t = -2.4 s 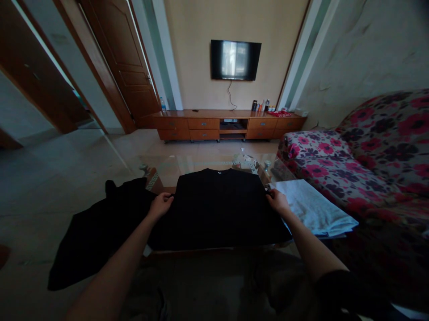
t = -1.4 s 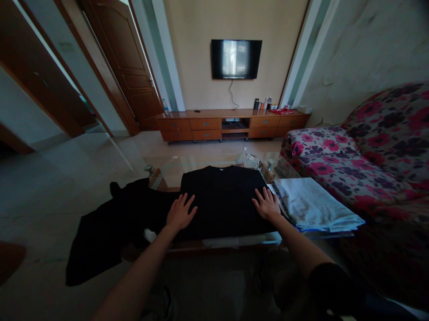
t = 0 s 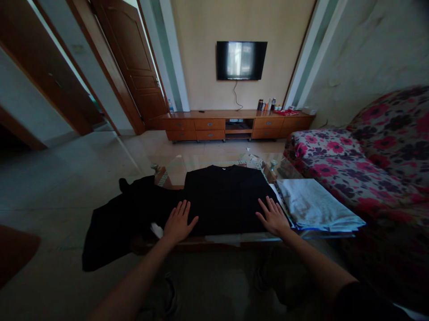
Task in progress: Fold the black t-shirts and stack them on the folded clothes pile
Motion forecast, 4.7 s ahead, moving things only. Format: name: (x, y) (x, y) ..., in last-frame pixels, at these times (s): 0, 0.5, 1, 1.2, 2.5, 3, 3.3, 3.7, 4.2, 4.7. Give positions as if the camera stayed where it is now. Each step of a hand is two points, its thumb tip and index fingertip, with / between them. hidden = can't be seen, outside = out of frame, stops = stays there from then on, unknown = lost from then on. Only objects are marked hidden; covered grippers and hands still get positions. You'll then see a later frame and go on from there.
black t-shirt: (225, 201) (224, 204) (224, 203) (224, 203) (225, 205) (224, 203) (226, 201) (228, 214) (226, 213) (225, 213)
left hand: (197, 218)/(190, 203) (195, 213)/(189, 202) (194, 207)/(188, 195) (194, 206)/(188, 194) (194, 178)/(194, 172) (194, 171)/(193, 167) (190, 178)/(190, 174) (175, 216)/(181, 213) (201, 226)/(209, 223) (204, 232)/(211, 227)

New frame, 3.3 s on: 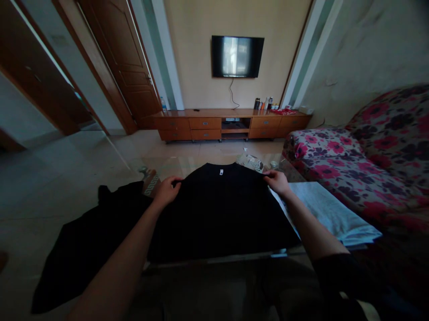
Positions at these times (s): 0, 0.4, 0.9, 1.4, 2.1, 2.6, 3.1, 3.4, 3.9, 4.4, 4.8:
black t-shirt: (223, 211) (226, 227) (223, 226) (221, 227) (224, 226) (222, 225) (221, 226) (222, 226) stops
left hand: (181, 184)/(181, 180) (163, 232)/(170, 227) (193, 244)/(203, 239) (197, 253)/(205, 245) (179, 202)/(177, 198) (174, 200)/(173, 203) (178, 200)/(177, 194) (187, 205)/(183, 197) (214, 212)/(211, 201) (222, 211)/(222, 199) (222, 212)/(222, 199)
right hand: (265, 178)/(263, 176) (286, 221)/(280, 216) (260, 239)/(252, 234) (258, 244)/(252, 238) (266, 201)/(265, 194) (270, 200)/(268, 193) (265, 198)/(265, 190) (258, 203)/(260, 194) (235, 208)/(240, 196) (224, 209)/(226, 197) (225, 208)/(231, 196)

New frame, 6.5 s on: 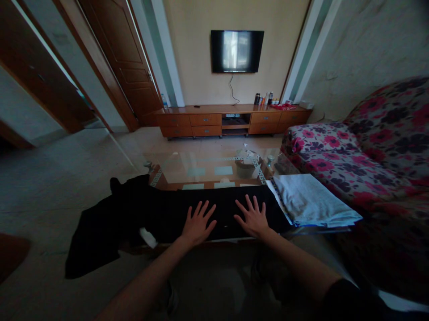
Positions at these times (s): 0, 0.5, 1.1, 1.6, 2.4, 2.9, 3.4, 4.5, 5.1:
black t-shirt: (223, 213) (221, 213) (219, 214) (217, 214) (229, 209) (228, 209) (224, 213) (231, 210) (232, 208)
left hand: (215, 221)/(216, 205) (190, 211)/(186, 200) (176, 210)/(169, 211) unknown
right hand: (235, 216)/(237, 201) (253, 204)/(257, 193) (254, 200)/(258, 193) (239, 200)/(241, 193) (213, 199)/(215, 195) (217, 191)/(222, 185) (238, 189)/(237, 199) unknown

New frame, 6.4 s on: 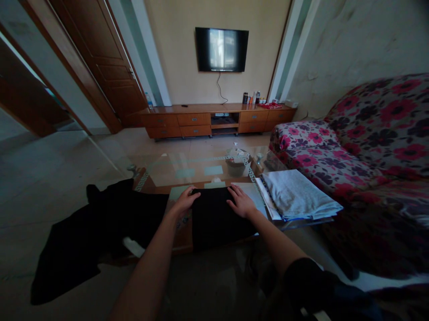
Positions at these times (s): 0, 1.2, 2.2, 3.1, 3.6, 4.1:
black t-shirt: (220, 217) (220, 227) (217, 217) (218, 216) (220, 217) (221, 218)
left hand: (202, 193)/(201, 191) (196, 201)/(198, 199) (206, 196)/(203, 188) (212, 214)/(212, 202) (214, 238)/(214, 219) (214, 238)/(216, 220)
right hand: (229, 202)/(229, 188) (226, 206)/(224, 191) (225, 201)/(228, 188) (227, 203)/(231, 190) (233, 207)/(236, 204) (233, 203)/(232, 209)

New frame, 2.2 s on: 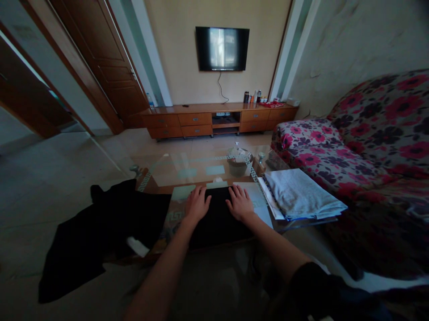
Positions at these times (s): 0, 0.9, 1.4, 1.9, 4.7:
black t-shirt: (219, 217) (220, 216) (222, 218) (223, 219) (301, 194)
left hand: (207, 196)/(205, 188) (214, 214)/(214, 202) (216, 238)/(216, 219) (217, 238)/(218, 220) (195, 218)/(194, 218)
right hand: (227, 201)/(229, 188) (229, 202)/(232, 190) (235, 207)/(238, 204) (235, 203)/(234, 209) (320, 189)/(340, 180)

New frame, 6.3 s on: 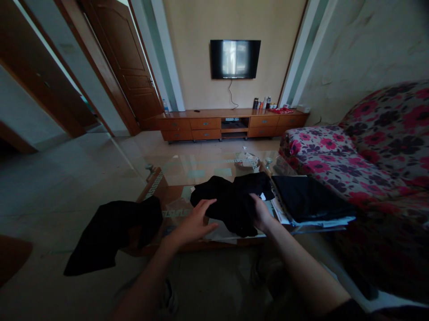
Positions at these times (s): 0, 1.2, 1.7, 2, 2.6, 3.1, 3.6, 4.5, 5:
black t-shirt with red print: (233, 200) (229, 218) (231, 220) (232, 220) (231, 220) (232, 220) (231, 217) (239, 254) outside
left hand: (217, 223)/(219, 201) (207, 200)/(212, 202) (223, 249)/(225, 212) (208, 233)/(217, 212) (192, 213)/(193, 214) (194, 196)/(197, 201) (192, 199)/(194, 198) (166, 200)/(164, 199) (51, 180)/(81, 175)
right hand: (247, 195)/(239, 195) (241, 203)/(252, 189) (251, 201)/(248, 200) (258, 196)/(256, 196) (261, 200)/(263, 195) (266, 194)/(261, 196) (265, 191)/(265, 194) (299, 176)/(294, 174) (369, 166)/(361, 173)

